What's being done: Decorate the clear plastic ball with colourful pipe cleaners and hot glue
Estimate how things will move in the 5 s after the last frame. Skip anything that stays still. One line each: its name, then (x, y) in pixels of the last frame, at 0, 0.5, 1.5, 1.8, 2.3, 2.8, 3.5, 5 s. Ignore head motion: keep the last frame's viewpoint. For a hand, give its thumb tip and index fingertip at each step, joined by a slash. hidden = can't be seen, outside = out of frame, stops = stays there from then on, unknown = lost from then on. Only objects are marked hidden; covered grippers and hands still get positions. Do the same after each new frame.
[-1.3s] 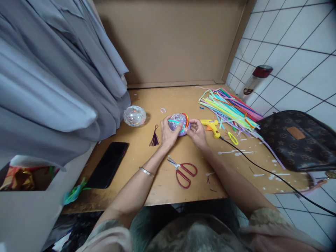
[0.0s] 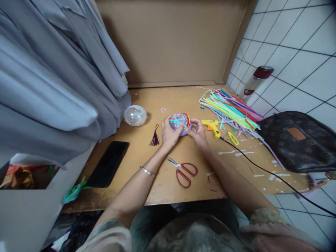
plastic ball decorated with pipe cleaners: (180, 124) (180, 124) (180, 124) (181, 124) (183, 124) (186, 124) (188, 124) (184, 127)
left hand: (182, 125)/(173, 117) (182, 124)/(173, 117) (181, 123)/(172, 117) (183, 124)/(173, 116) (186, 126)/(175, 116) (178, 123)/(176, 118) (180, 123)/(175, 120) (175, 131)/(175, 120)

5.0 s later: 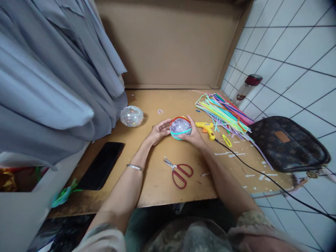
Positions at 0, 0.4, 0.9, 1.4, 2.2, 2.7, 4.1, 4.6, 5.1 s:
left hand: (171, 133)/(172, 121) (175, 134)/(173, 125) (174, 132)/(172, 126) (172, 134)/(171, 131) (173, 132)/(173, 134) (171, 134)/(171, 135) (173, 134)/(173, 135) (171, 132)/(170, 135) (171, 129)/(170, 132)

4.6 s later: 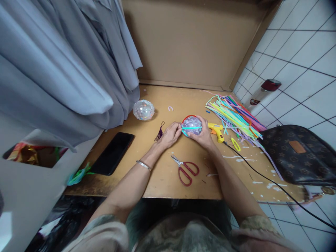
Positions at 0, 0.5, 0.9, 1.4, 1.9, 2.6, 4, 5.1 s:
plastic ball decorated with pipe cleaners: (192, 126) (191, 126) (190, 125) (188, 125) (184, 124) stops
left hand: (181, 129)/(180, 132) (182, 127)/(179, 130) (181, 126)/(178, 127) (179, 122)/(178, 121) (174, 120)/(185, 120) stops
right hand: (186, 133)/(194, 116) (186, 136)/(195, 115) (188, 135)/(196, 114) (189, 132)/(196, 114) (184, 134)/(192, 114) (194, 126)/(191, 126) (194, 128)/(188, 126) (192, 129)/(189, 128)

